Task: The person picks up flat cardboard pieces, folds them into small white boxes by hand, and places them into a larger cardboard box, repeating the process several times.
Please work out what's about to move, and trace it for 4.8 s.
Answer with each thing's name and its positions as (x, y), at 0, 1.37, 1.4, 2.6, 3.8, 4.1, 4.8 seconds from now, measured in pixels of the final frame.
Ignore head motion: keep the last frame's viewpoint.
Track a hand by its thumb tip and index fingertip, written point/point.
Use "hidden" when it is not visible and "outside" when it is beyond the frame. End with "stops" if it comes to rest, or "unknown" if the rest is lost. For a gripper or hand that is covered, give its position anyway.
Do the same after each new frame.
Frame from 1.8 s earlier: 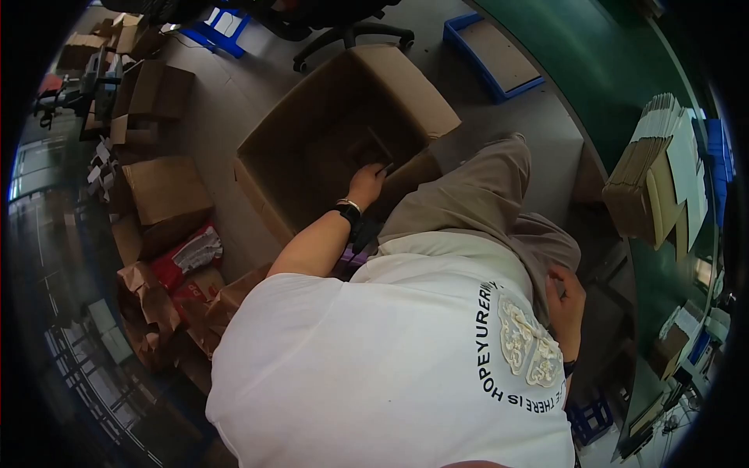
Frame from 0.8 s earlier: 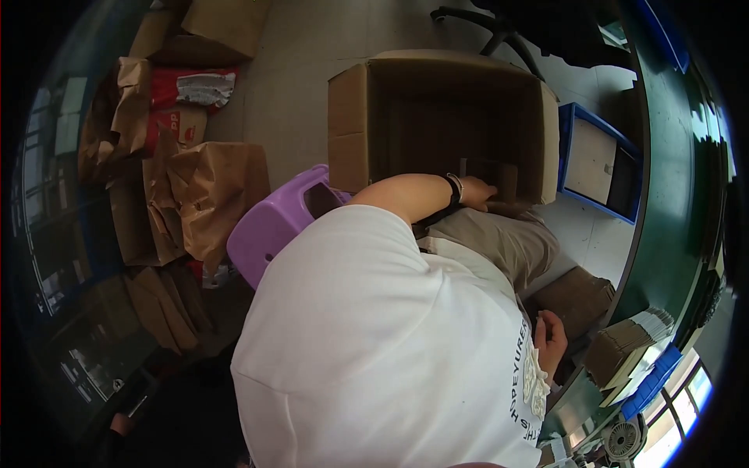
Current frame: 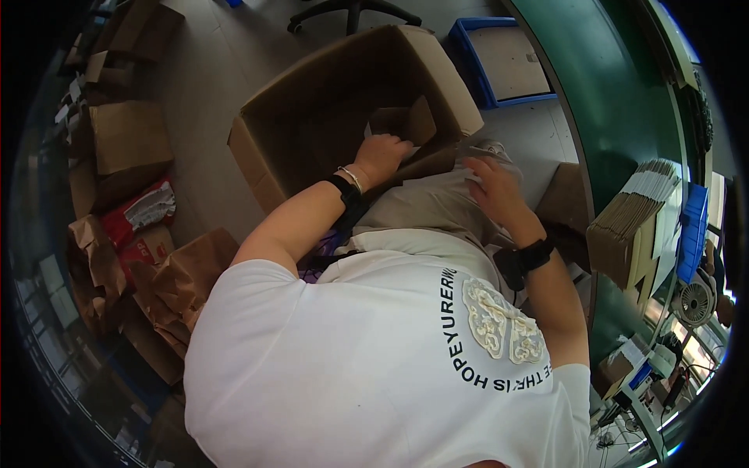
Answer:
large open brown carton: (351, 117) (372, 110) (372, 110) (542, 85) (508, 80) (506, 85) (432, 133)
purple plastic stool: (322, 252) (322, 252) (322, 252) (338, 194) (333, 145) (335, 147) (322, 243)
left hand: (403, 152)/(407, 150) (314, 176)/(298, 160) (302, 172)/(284, 160) (336, 210)/(355, 183) (364, 141)/(373, 138) (346, 268)/(343, 275) (285, 259)/(288, 264)
right hand: (473, 181)/(466, 161) (459, 157)/(453, 139) (463, 154)/(457, 134) (582, 160)/(595, 161) (556, 165)/(566, 163) (555, 169)/(565, 165) (514, 202)/(523, 194)

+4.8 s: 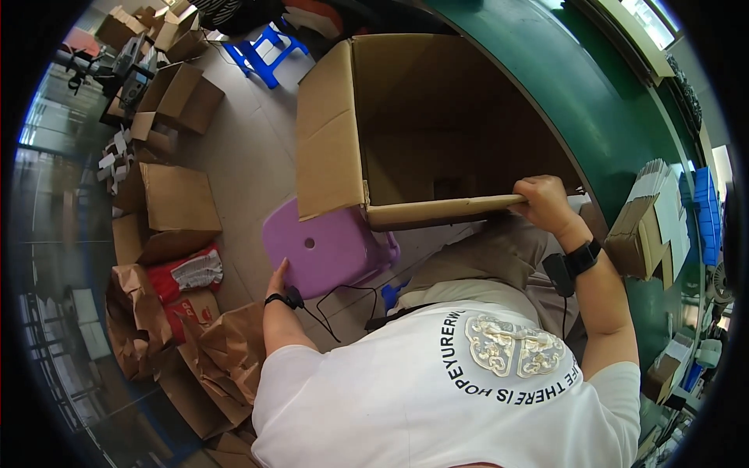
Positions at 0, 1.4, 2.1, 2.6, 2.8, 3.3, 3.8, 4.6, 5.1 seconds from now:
large open brown carton: (433, 135) (251, 161) (329, 108) (501, 53) stops
purple plastic stool: (322, 243) (384, 212) (484, 139) stops
small white cardboard box: (448, 187) (448, 187) (448, 187) (448, 187) (448, 187) (448, 187) (400, 128) (409, 127) (420, 93)
left hand: (285, 259)/(288, 264) (348, 194)/(344, 186) (361, 280)/(359, 271) unknown
right hand: (514, 204)/(523, 196) (443, 112)/(452, 77) (449, 108)/(452, 86) (563, 143)/(567, 118) (537, 159)/(529, 128) (548, 188)/(532, 162) (540, 195)/(535, 176) (536, 207)/(531, 192) (537, 198)/(532, 185)

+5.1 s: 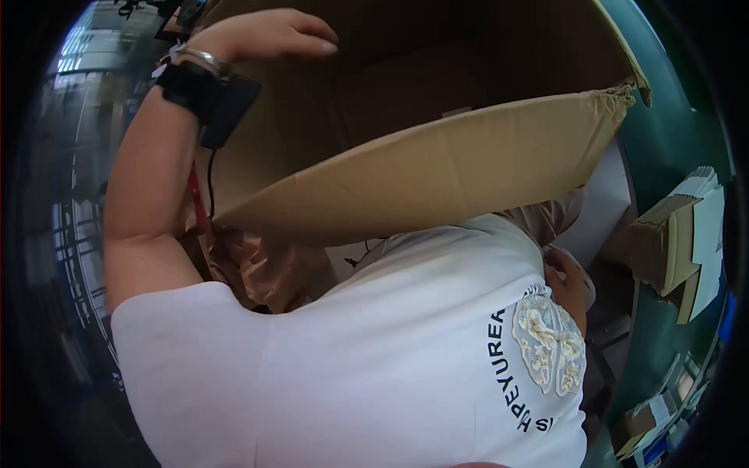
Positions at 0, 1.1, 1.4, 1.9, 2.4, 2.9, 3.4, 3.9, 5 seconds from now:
small white cardboard box: hidden (699, 233) (696, 240) (699, 321) (606, 398) (591, 368) (586, 337) (579, 352) (553, 351)
left hand: (327, 51)/(329, 40) (710, 260)/(720, 212) (676, 253)/(717, 236) unknown
right hand: (548, 269)/(551, 252) (551, 329)/(565, 321) (550, 326)/(566, 317) (645, 357)/(658, 338) (565, 396)/(576, 400) (553, 378)/(571, 382) (549, 352)/(580, 357) (541, 371)/(592, 356) (533, 375)/(569, 353)

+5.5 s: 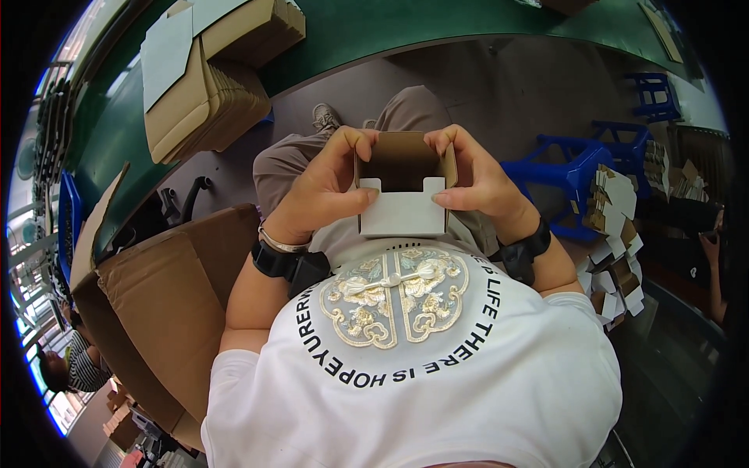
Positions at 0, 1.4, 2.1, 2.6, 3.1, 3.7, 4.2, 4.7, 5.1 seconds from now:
small white cardboard box: (401, 187) (400, 203) (413, 188) (535, 127) (88, 374) (220, 341) (274, 360) (274, 344) (278, 340)
left hand: (374, 199)/(368, 155) (390, 209)/(401, 165) (365, 176)/(358, 168) (485, 241)/(500, 149) (96, 398)/(90, 380) (216, 342)/(224, 336) (265, 361)/(274, 358) (268, 343)/(276, 331) (272, 349)/(276, 339)
right hand: (439, 202)/(434, 149) (412, 198)/(404, 170) (434, 187)/(422, 155) (536, 127)/(551, 89) (413, 143)/(398, 95) (391, 173)/(370, 162) (383, 179)/(370, 170) (381, 183)/(368, 175) (386, 181)/(375, 173)

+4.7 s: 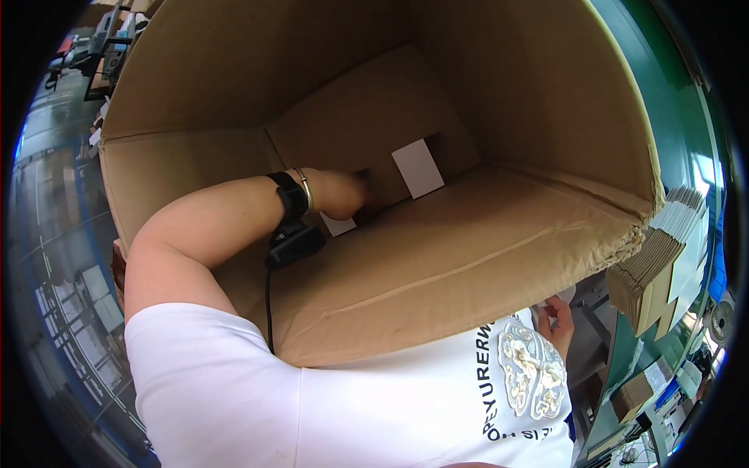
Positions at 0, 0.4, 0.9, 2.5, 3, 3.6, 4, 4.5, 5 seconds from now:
large open brown carton: (380, 170) (380, 170) (380, 170) (380, 170) (380, 170) (477, 158) (460, 137) (432, 124) (399, 78)
small white cardboard box: (419, 167) (419, 167) (419, 167) (350, 200) hidden hidden hidden hidden hidden
small white cardboard box: (345, 213) (348, 212) (320, 223) hidden hidden hidden hidden hidden hidden
left hand: (348, 209)/(361, 210) (335, 209)/(344, 206) (300, 233)/(305, 231) (354, 202)/(356, 203) (446, 130)/(446, 123) (528, 193)/(548, 156) (552, 173)/(578, 143) (564, 146)/(614, 110) (678, 223)/(706, 214)
right hand: (544, 312)/(548, 302) (545, 315)/(549, 306) (543, 319)/(546, 309) (544, 319)/(548, 310) (554, 302)/(559, 294) (565, 315)/(570, 312) (557, 316)/(564, 312) (555, 319)/(561, 317) (553, 323)/(560, 321)

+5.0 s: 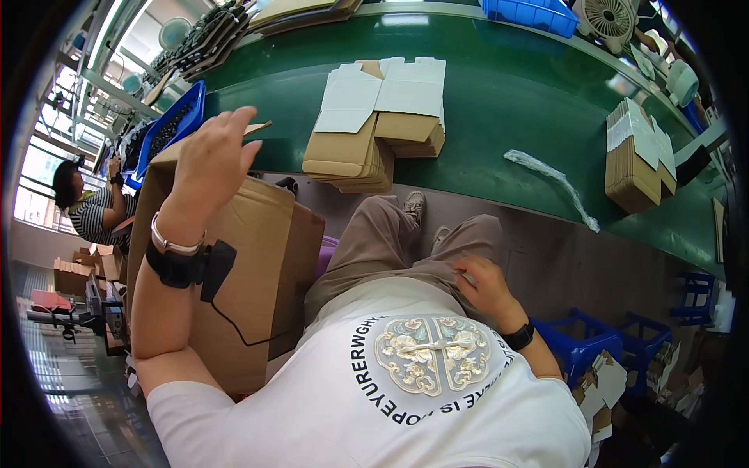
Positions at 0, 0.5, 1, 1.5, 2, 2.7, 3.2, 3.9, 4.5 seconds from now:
small white cardboard box: (377, 112) (386, 97) (319, 62) (395, 37) (286, 150) (315, 96) (443, 159) (442, 182) (447, 205)
left hand: (255, 144)/(250, 111) (436, 107)/(402, 58) (348, 77)/(310, 4) (429, 75)/outside (295, 233)/(196, 125) (330, 147)/(202, 70) (382, 198)/(390, 82) (396, 166)/(445, 82) (401, 187)/(426, 118)
right hand: (458, 277)/(458, 269) (471, 282)/(471, 274) (528, 189)/(525, 168) (506, 77)/(478, 16) (328, 184)/(263, 100) (324, 115)/(350, 27) (503, 194)/(459, 64) (480, 128)/(452, 125) (467, 157)/(438, 134)

